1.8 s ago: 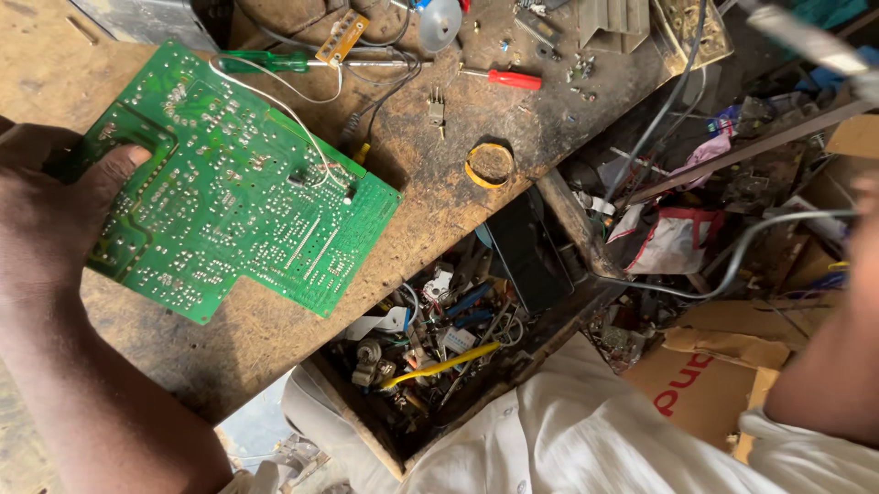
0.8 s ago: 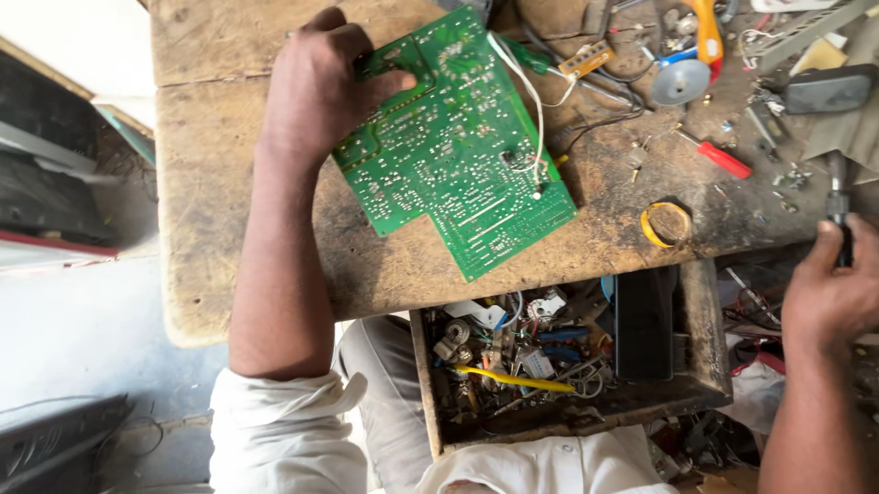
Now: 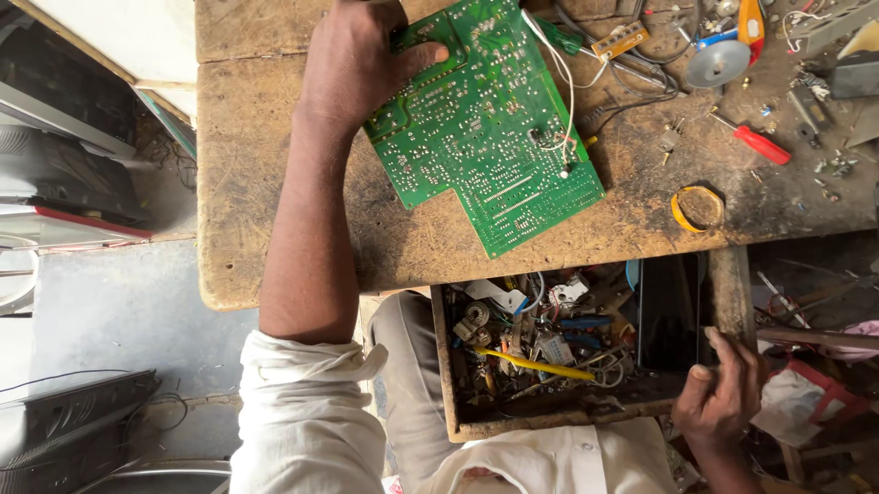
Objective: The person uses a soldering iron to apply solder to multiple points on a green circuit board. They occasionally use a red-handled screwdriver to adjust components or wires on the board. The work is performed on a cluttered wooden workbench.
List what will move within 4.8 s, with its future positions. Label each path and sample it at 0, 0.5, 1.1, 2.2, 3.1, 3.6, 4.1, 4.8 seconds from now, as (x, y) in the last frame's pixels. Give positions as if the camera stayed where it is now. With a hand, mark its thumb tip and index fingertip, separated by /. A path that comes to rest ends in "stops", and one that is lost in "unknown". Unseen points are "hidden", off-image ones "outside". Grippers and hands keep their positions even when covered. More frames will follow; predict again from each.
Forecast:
green circuit board: (483, 121) (463, 230) (384, 304) (543, 165) (453, 311) (441, 361) (394, 356) (323, 347)
red-handled screwdriver: (755, 141) (755, 141) (755, 141) (755, 141) (755, 141) (808, 284) (781, 403) (659, 376)
left hand: (439, 59)/(398, 36) (416, 163)/(374, 142) (320, 223)/(285, 210) (509, 73)/(474, 81) (404, 231)/(376, 224) (388, 268)/(360, 266) unknown
right hand: (699, 361)/(712, 335) (691, 465)/(703, 431) outside (730, 379)/(739, 360) (750, 326)/(770, 311) (757, 377)/(772, 372) outside (571, 438)/(594, 437)

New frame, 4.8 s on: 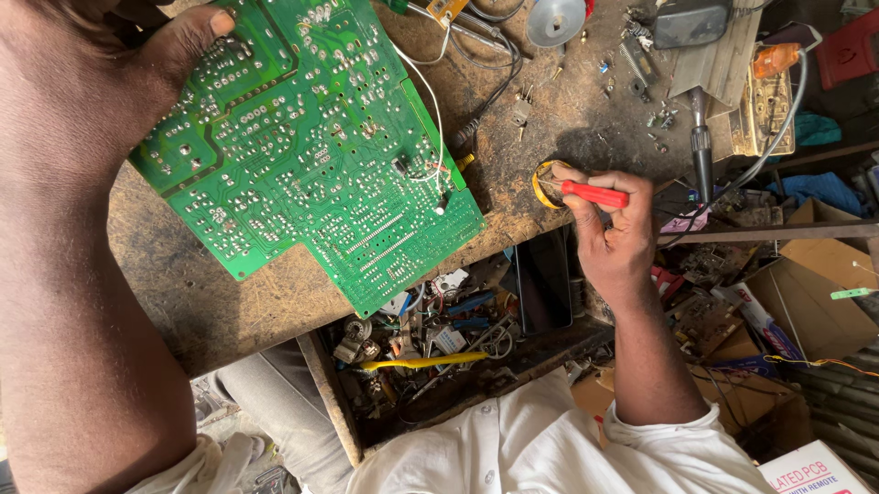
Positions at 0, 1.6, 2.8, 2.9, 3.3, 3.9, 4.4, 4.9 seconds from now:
green circuit board: (309, 148) (251, 164) (232, 155) (231, 153) (226, 155) (178, 203) (204, 277) (201, 298)
soldering iron: (702, 144) (702, 144) (702, 144) (702, 144) (702, 144) (702, 144) (692, 215) (724, 237)
red-handled screwdriver: (588, 192) (485, 212) (349, 218) (347, 221) (342, 226) (371, 264) (566, 228) (566, 228)
left hand: (204, 44)/(181, 25) (146, 37)/(66, 15) (119, 22)/outside (113, 25)/outside (108, 28)/outside (48, 81)/outside (45, 190)/outside (43, 202)/(4, 187)
right hand: (569, 195)/(593, 180) (448, 242)/(461, 225) (293, 255)/(280, 248) (292, 260)/(279, 253) (291, 258)/(279, 251) (349, 283)/(349, 280) (669, 249)/(718, 249) (717, 290)/(741, 284)

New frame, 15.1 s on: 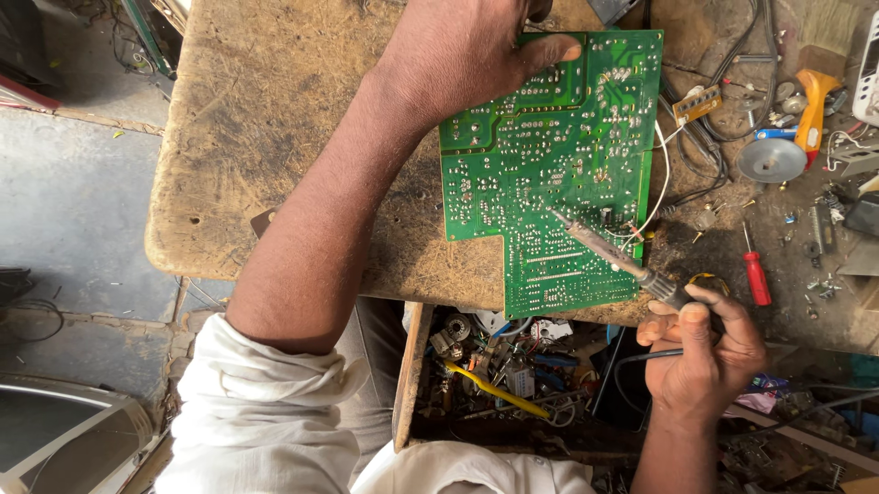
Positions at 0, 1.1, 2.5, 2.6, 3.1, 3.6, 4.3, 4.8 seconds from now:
green circuit board: (556, 167) (569, 177) (578, 176) (577, 176) (575, 177) (572, 179) (576, 186) (580, 183)
soldering iron: (659, 287) (652, 288) (660, 295) (660, 294) (683, 307) (676, 302) (729, 295) (686, 282)
left hand: (569, 58)/(523, 19) (584, 70)/(546, 31) (595, 69)/(551, 32) (595, 68)/(551, 31) unknown
right hand: (694, 307)/(691, 299) (684, 309)/(682, 292) (693, 315)/(687, 308) (694, 316)/(688, 308) (718, 324)/(709, 317) (706, 324)/(703, 316) (766, 322)/(760, 314) (720, 304)/(718, 294)

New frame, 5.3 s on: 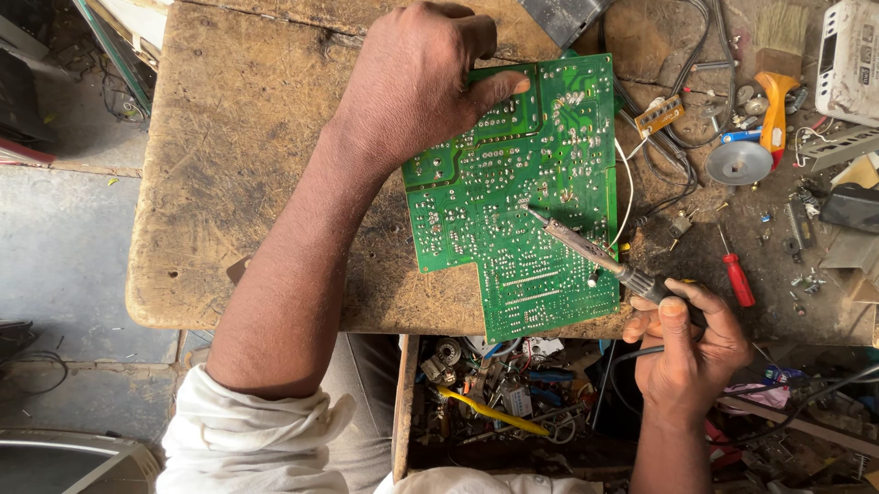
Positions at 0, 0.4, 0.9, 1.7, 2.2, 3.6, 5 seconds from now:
green circuit board: (518, 193) (518, 195) (517, 195) (519, 197) (521, 199) (524, 208) (533, 203)
soldering iron: (639, 283) (638, 283) (644, 286) (642, 286) (640, 287) (685, 300) (680, 296)
right hand: (670, 303)/(669, 290) (668, 305)/(666, 292) (674, 306)/(672, 293) (671, 306)/(669, 294) (669, 306)/(668, 296) (719, 322)/(710, 314) (716, 319)/(707, 312)

